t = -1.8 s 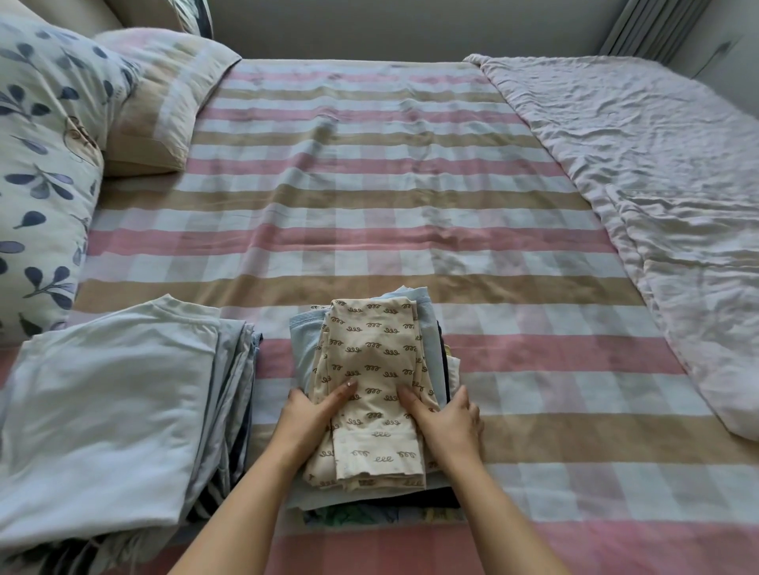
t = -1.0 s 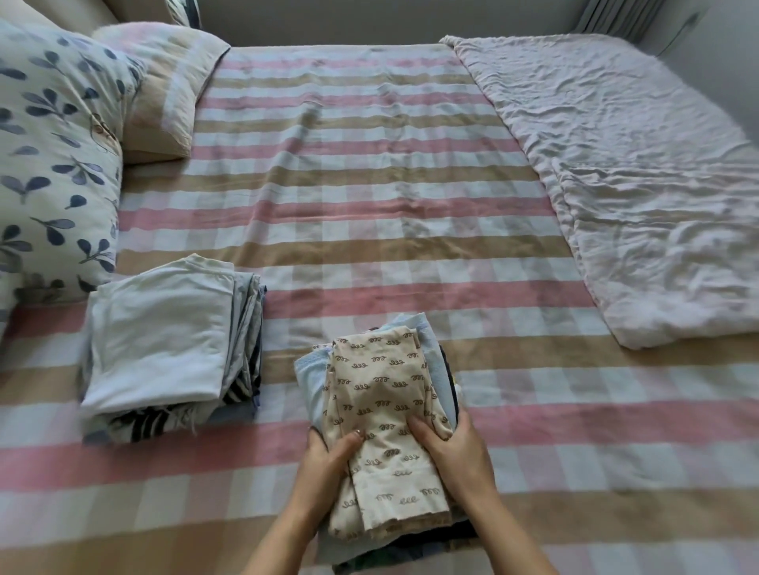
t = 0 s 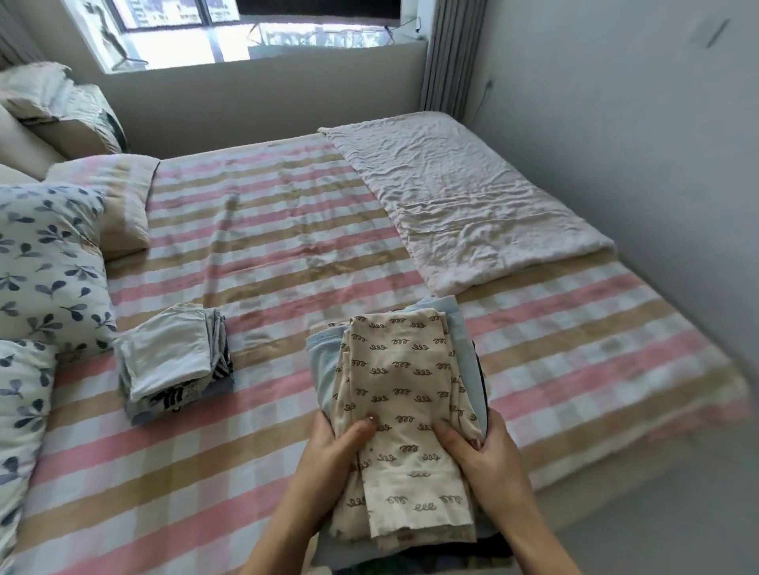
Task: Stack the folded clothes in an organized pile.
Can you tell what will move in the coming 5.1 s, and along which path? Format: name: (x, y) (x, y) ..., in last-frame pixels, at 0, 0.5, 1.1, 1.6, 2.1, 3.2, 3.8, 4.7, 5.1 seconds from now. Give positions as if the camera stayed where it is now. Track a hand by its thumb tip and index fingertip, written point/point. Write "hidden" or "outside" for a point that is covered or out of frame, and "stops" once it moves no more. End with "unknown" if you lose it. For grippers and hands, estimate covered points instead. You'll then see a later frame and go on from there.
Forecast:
stack of folded clothes with beige patterned top: (403, 429) (588, 473) outside outside outside (604, 311) stops
left hand: (377, 422)/(355, 396) (622, 468)/(555, 409) outside outside outside (629, 296)/(604, 296) (641, 298)/(627, 294) (661, 308)/(637, 299) (686, 440)/(644, 424)
right hand: (429, 423)/(452, 410) (688, 507)/(683, 472) outside outside outside (640, 295)/(630, 290) (607, 277)/(592, 273) (685, 287)/(669, 289) (711, 356)/(686, 352)

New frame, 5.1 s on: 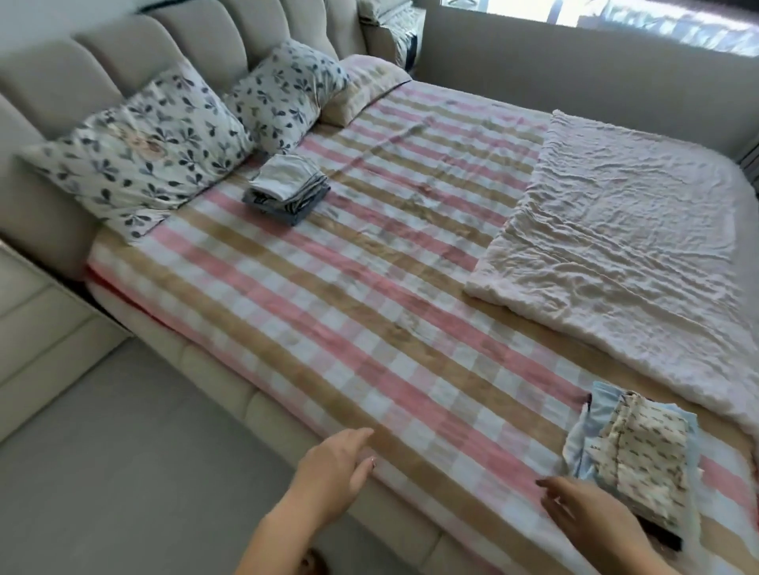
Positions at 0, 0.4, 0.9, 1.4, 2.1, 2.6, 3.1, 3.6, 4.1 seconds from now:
stack of folded clothes with white top: (287, 186) (287, 186) (287, 186) (287, 186) (287, 186) (284, 187) (282, 184) (249, 218) (196, 200)
left hand: (373, 451)/(374, 418) (165, 513)/(174, 489) (106, 395)/(114, 384) (164, 225)/(174, 219) (239, 159)/(245, 159) (274, 173)/(270, 182) (276, 174)/(277, 179) (236, 203)/(243, 213) (181, 180)/(199, 192)
right hand: (535, 491)/(525, 469) (335, 430)/(336, 419) (169, 307)/(171, 306) (219, 233)/(225, 231) (269, 176)/(281, 180) (297, 182)/(318, 200) (293, 178)/(306, 197) (264, 220)/(277, 229) (213, 202)/(230, 216)

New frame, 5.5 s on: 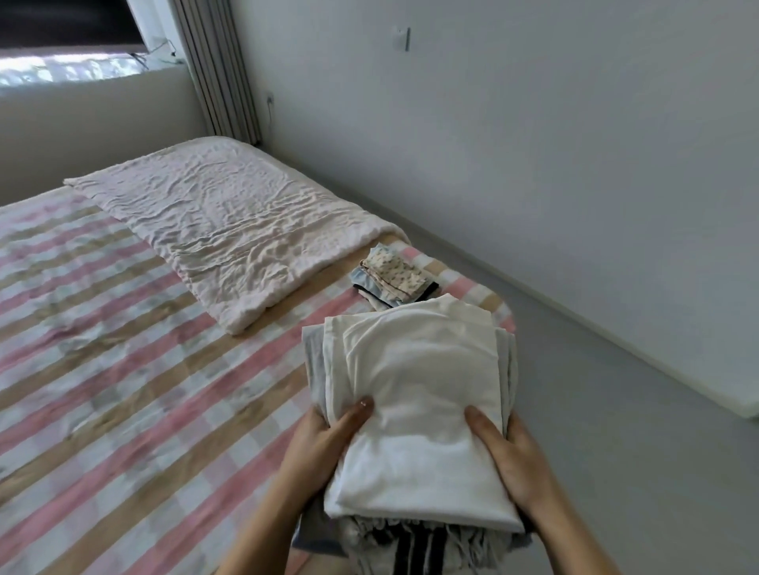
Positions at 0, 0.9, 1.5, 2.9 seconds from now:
stack of folded clothes with white top: (415, 424) (431, 256) (341, 283) (337, 312)
left hand: (370, 402)/(360, 388) (407, 260)/(381, 282) (323, 289)/(314, 304) (326, 309)/(312, 304)
right hand: (467, 409)/(469, 399) (452, 234)/(445, 238) (355, 268)/(353, 271) (338, 293)/(327, 281)

